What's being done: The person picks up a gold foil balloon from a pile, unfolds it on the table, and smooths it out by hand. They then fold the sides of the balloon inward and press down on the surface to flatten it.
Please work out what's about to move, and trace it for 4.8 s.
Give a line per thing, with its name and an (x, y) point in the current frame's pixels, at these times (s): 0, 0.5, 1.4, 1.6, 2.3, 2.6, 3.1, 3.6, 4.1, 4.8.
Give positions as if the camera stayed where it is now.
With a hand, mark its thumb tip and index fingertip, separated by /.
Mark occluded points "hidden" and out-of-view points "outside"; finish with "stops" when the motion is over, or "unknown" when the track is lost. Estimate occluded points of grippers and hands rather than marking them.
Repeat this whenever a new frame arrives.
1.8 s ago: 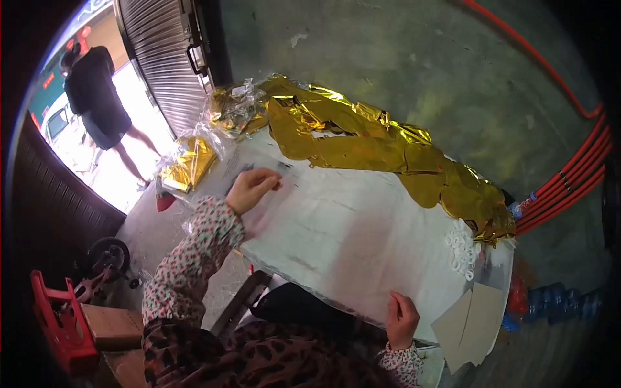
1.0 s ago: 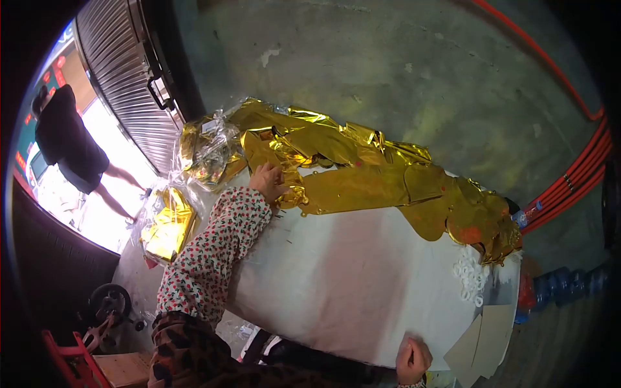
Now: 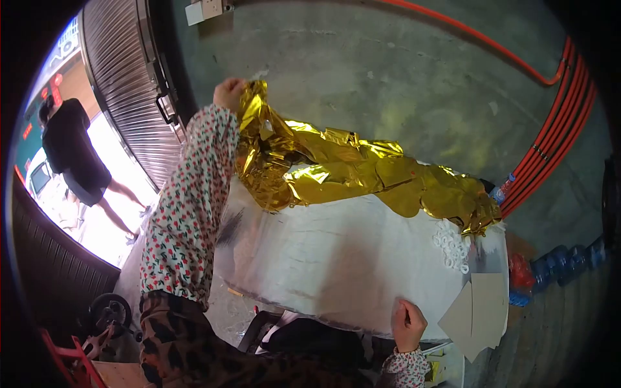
gold foil letter A balloon: (257, 126) (272, 66) (401, 264) (431, 272) (390, 288) (391, 285) (392, 275) (395, 280) (402, 275) (402, 284)
left hand: (243, 81)/(242, 83) (236, 12)/(231, 14) (447, 222)/(425, 227) (449, 263)/(438, 248) (319, 178)/(319, 173) (292, 181)/(285, 161) (295, 154)/(273, 141) (343, 201)/(350, 190) (364, 168)/(360, 164) (380, 230)/(378, 226)
right hand: (404, 306)/(403, 300) (404, 304)/(404, 300) (350, 270)/(378, 247) (394, 287)/(400, 274) (404, 305)/(403, 301) (414, 299)/(413, 284) (414, 293)/(417, 280) (419, 299)/(425, 285) (424, 299)/(430, 286) (437, 304)/(445, 289)

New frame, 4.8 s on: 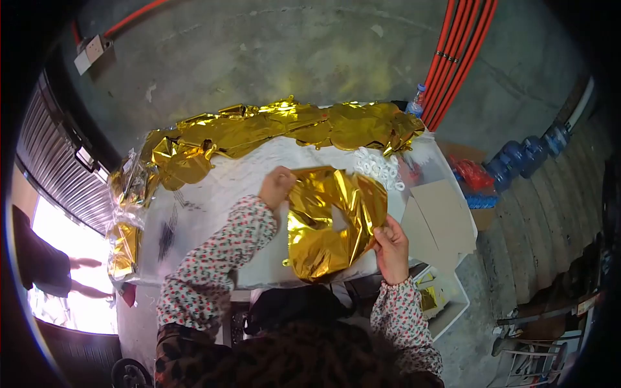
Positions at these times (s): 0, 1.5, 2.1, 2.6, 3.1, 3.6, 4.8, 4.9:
gold foil letter A balloon: (332, 221) (282, 208) (377, 192) (342, 204) (264, 220) (282, 252) (268, 223) (268, 223)
crumpled gold foil balloon: hidden (229, 187) (174, 143) stops
left hand: (294, 180)/(292, 178) (225, 196)/(227, 202) (138, 131)/(135, 134) (172, 139)/(169, 131) (277, 240)/(295, 219) (224, 277)/(233, 279) (229, 165)/(227, 159) (225, 158)/(225, 155)
right hand: (377, 228)/(382, 211) (293, 208)/(294, 212) (430, 197)/(423, 205) (390, 169)/(387, 164) (271, 234)/(264, 207) (326, 239)/(327, 219) (266, 140)/(267, 133) (247, 143)/(250, 139)

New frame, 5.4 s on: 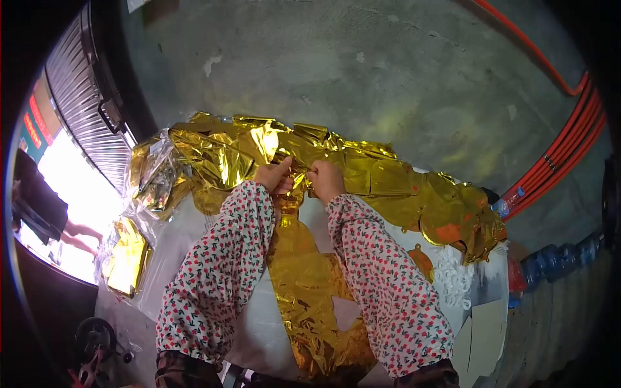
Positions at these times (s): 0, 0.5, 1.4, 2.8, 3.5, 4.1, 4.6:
oblong gold foil balloon: (301, 175) (325, 170) (306, 171) (337, 169) (374, 156) (460, 161) (365, 373)
left hand: (289, 156)/(288, 173) (286, 167)/(286, 174) (294, 153)/(295, 168) (332, 159)/(332, 163) (366, 191)/(370, 181) (384, 173)/(384, 168) outside/(319, 381)
right hand: (307, 174)/(313, 175) (353, 147)/(356, 153) (305, 170)/(316, 171) (356, 143)/(363, 130) (409, 128)/(406, 124) (510, 133)/(499, 122) (443, 353)/(429, 344)

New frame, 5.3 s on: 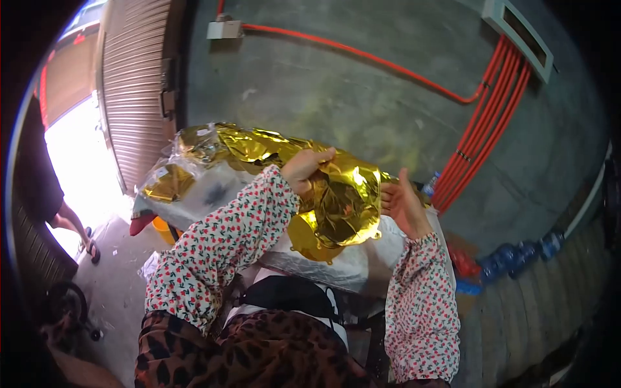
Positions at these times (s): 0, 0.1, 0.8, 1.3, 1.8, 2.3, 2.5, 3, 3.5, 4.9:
oblong gold foil balloon: (344, 202) (347, 200) (330, 223) (329, 241) (318, 240) (321, 242) stops
left hand: (333, 149)/(339, 159) (339, 145)/(345, 153) (327, 194)/(328, 200) (313, 181)/(312, 179) (302, 200)/(301, 196) (289, 257)/(297, 238) (285, 262)/(294, 242) (293, 258)/(301, 242) (294, 262)/(307, 253) (294, 264)/(304, 253)
right hand: (403, 169)/(375, 188) (385, 174)/(369, 186) (345, 227)/(341, 222) (341, 239)/(338, 236) (337, 233)/(332, 227) (335, 252)/(340, 237) (334, 252)/(336, 240) (333, 251)/(337, 243) (330, 254)/(337, 246) (374, 203)/(382, 195)

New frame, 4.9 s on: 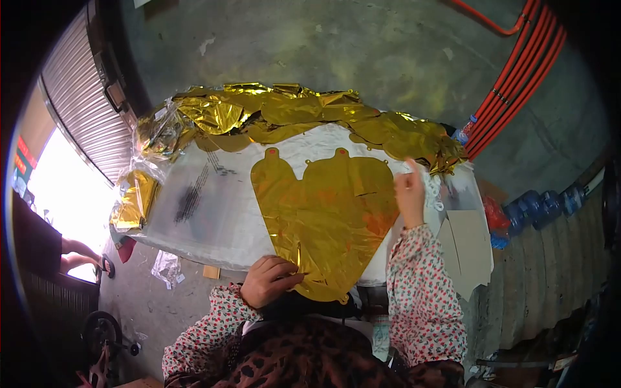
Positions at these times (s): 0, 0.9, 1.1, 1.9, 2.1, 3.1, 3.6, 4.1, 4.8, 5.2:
gold foil letter balloon: (422, 144) (422, 144) (422, 144) (431, 137) (432, 137) (436, 141) (469, 98) (410, 176) (347, 224) (355, 222)
left hand: (291, 287)/(301, 276) (294, 223)/(299, 203) (302, 214)/(303, 192) (302, 222)/(303, 195) (302, 222)/(303, 195) (301, 223)/(302, 196) (302, 221)/(303, 195) (302, 219)/(302, 195) (291, 213)/(302, 194) (299, 217)/(301, 194)
right hand: (397, 175)/(407, 161) (351, 205)/(355, 186) unknown

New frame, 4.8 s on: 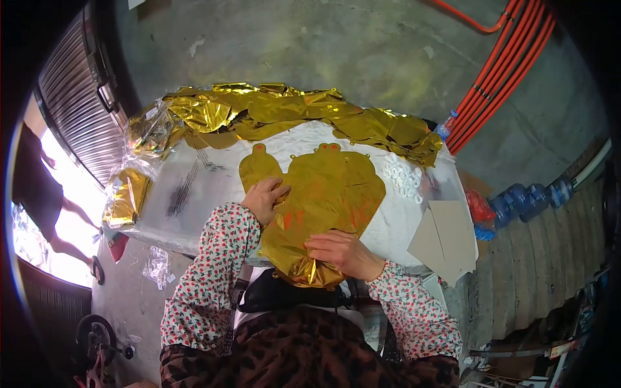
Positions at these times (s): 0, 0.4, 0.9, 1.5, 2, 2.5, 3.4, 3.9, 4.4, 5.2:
gold foil letter balloon: (330, 211) (336, 208) (348, 212) (328, 201) (321, 205) stops
left hand: (277, 205)/(287, 186) (285, 208)/(286, 187) (287, 209)/(286, 188) (283, 210)/(287, 185) (284, 209)/(286, 185) (285, 207)/(286, 185) (288, 206)/(285, 186) stops
right hand: (323, 258)/(314, 254) (345, 247)/(337, 242) (369, 162)/(358, 155) (350, 153)/(343, 151) (342, 202)/(343, 185) (309, 257)/(311, 237) (308, 259)/(308, 238) (307, 266)/(307, 243) stops

